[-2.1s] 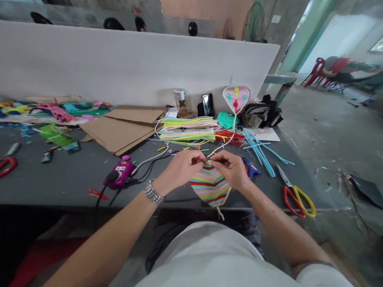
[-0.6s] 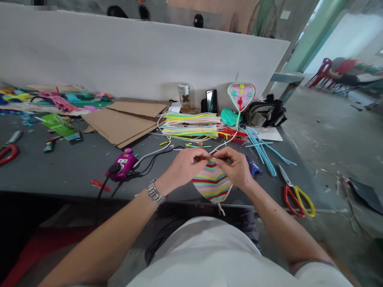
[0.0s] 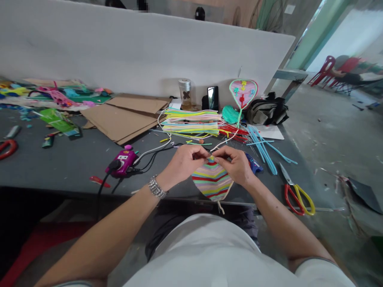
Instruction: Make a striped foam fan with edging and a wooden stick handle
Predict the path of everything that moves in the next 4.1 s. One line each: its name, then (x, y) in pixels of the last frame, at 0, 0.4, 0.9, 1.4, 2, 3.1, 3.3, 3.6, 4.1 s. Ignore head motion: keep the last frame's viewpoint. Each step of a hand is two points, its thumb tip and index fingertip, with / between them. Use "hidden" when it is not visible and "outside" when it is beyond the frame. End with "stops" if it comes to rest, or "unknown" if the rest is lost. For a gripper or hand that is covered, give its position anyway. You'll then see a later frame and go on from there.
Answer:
cream pipe cleaner edging strip: (136, 191) (146, 182) (150, 186) (152, 183) (153, 180) (161, 171) (161, 172) (149, 180) (173, 192)

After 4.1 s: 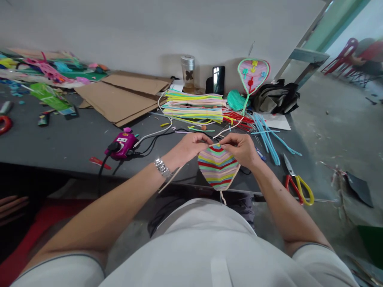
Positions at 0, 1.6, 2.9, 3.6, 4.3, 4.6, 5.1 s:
striped leaf-shaped fan: (218, 167) (198, 160) (201, 162) stops
cream pipe cleaner edging strip: (174, 176) (179, 145) (134, 181) stops
blue hot glue gun: (261, 155) (255, 155) (210, 142) (208, 143) (207, 143) (206, 144) (205, 146)
left hand: (210, 148)/(213, 147) (180, 148)/(178, 148) (184, 164)/(188, 163) stops
right hand: (221, 146)/(218, 146) (250, 156)/(259, 169) (204, 148)/(206, 149) (202, 149)/(206, 149) (201, 150)/(205, 150) (200, 151)/(203, 151) (198, 153)/(203, 152)

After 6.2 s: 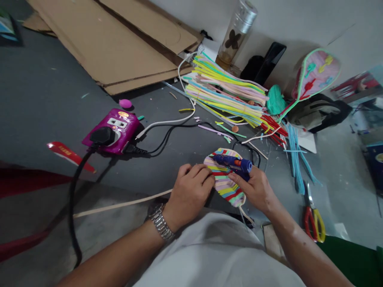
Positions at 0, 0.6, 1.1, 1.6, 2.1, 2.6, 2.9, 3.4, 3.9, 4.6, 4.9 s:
cream pipe cleaner edging strip: (135, 203) (135, 201) (139, 198) (139, 198) (139, 197) (140, 197) (140, 198) (143, 197) (156, 203) (158, 205) (157, 206)
left hand: (215, 182)/(214, 182) (214, 182)/(214, 181) (213, 192)/(215, 189) (213, 192)/(215, 189) (214, 192)/(215, 188) (213, 191)/(215, 188) (213, 192)/(215, 188) (213, 194)/(215, 192) (216, 202)/(217, 199) stops
right hand: (229, 173)/(227, 169) (228, 176)/(225, 168) (229, 174)/(228, 168) (228, 175)/(228, 170) (226, 177)/(225, 171) (227, 179)/(225, 173) (226, 181)/(225, 174) (226, 178)/(224, 172) (227, 181)/(224, 174) (229, 176)/(228, 169) (232, 171)/(232, 168)

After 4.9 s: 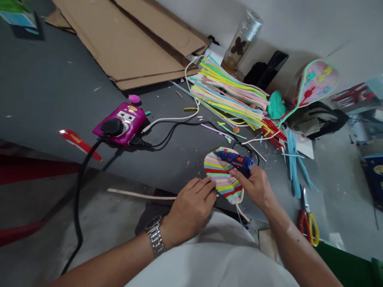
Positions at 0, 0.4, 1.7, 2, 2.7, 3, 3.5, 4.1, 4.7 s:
striped leaf-shaped fan: (225, 175) (225, 175) (224, 175) (224, 175) (226, 173) (226, 173) (226, 173) (225, 176) (249, 186)
cream pipe cleaner edging strip: (158, 198) (152, 199) (153, 198) (152, 198) (153, 200) (159, 201) (162, 200) (209, 149) (235, 151)
blue hot glue gun: (238, 160) (245, 158) (234, 161) (231, 164) (273, 168) (283, 177) (277, 175) (286, 182) (286, 182)
left hand: (215, 197)/(217, 195) (213, 197)/(216, 195) (213, 197)/(217, 195) (213, 197)/(217, 195) (212, 195)/(216, 194) (212, 196)/(217, 195) (214, 195)/(217, 195) (213, 151)/(210, 150) (241, 154)/(233, 154)
right hand: (231, 169)/(231, 166) (238, 165)/(237, 161) (229, 169)/(230, 168) (226, 173)/(227, 174) (276, 168)/(270, 175) (284, 175)/(279, 184) (275, 179)/(276, 179) (226, 157)/(230, 153) (251, 158)/(252, 158)

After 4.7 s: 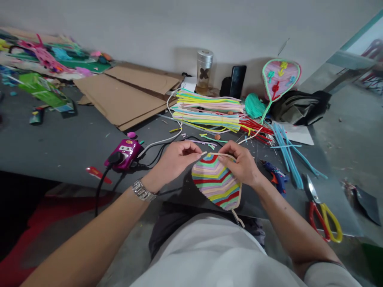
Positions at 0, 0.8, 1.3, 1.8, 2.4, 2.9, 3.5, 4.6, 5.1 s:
striped leaf-shaped fan: (218, 181) (227, 188) (228, 190) (228, 191) (228, 192) (229, 192) (231, 192) (236, 193) (237, 191)
cream pipe cleaner edging strip: (201, 155) (212, 158) (211, 162) (212, 163) (213, 163) (215, 163) (216, 164) (191, 183) (214, 168)
left hand: (204, 155)/(202, 157) (217, 160)/(213, 162) (221, 161)/(216, 163) (220, 162)/(217, 163) (221, 163)/(216, 164) (219, 164)/(216, 164) (222, 164)/(218, 165) (228, 163)/(222, 167) (212, 171)/(212, 171)
right hand: (218, 157)/(221, 157) (223, 162)/(225, 157) (226, 163)/(223, 157) (226, 163)/(221, 160) (226, 163)/(222, 160) (228, 164)/(222, 161) (229, 163)/(224, 160) (236, 163)/(229, 163) (238, 162)/(232, 161)

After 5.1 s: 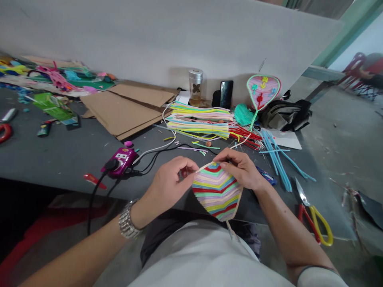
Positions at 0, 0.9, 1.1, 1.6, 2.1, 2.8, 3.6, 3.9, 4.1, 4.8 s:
cream pipe cleaner edging strip: (198, 171) (129, 200) (211, 163) (213, 164) (214, 165) (212, 164) (184, 180) (186, 179) (189, 178) (189, 176)
left hand: (196, 173)/(197, 173) (195, 172)/(209, 166) (196, 170)/(209, 165) (203, 167)/(211, 168) (204, 167)/(210, 169) (211, 162)/(210, 164) (217, 165)/(211, 165) (219, 165)/(212, 163) (218, 165)/(211, 165) (217, 166)/(212, 169)
right hand: (219, 164)/(215, 164) (220, 164)/(217, 164) (220, 163)/(218, 162) (221, 165)/(219, 161) (224, 164)/(217, 166) (221, 165)/(221, 161) (221, 165)/(223, 163) (222, 165)/(222, 162) (223, 164)/(223, 161) (221, 167)/(222, 165)

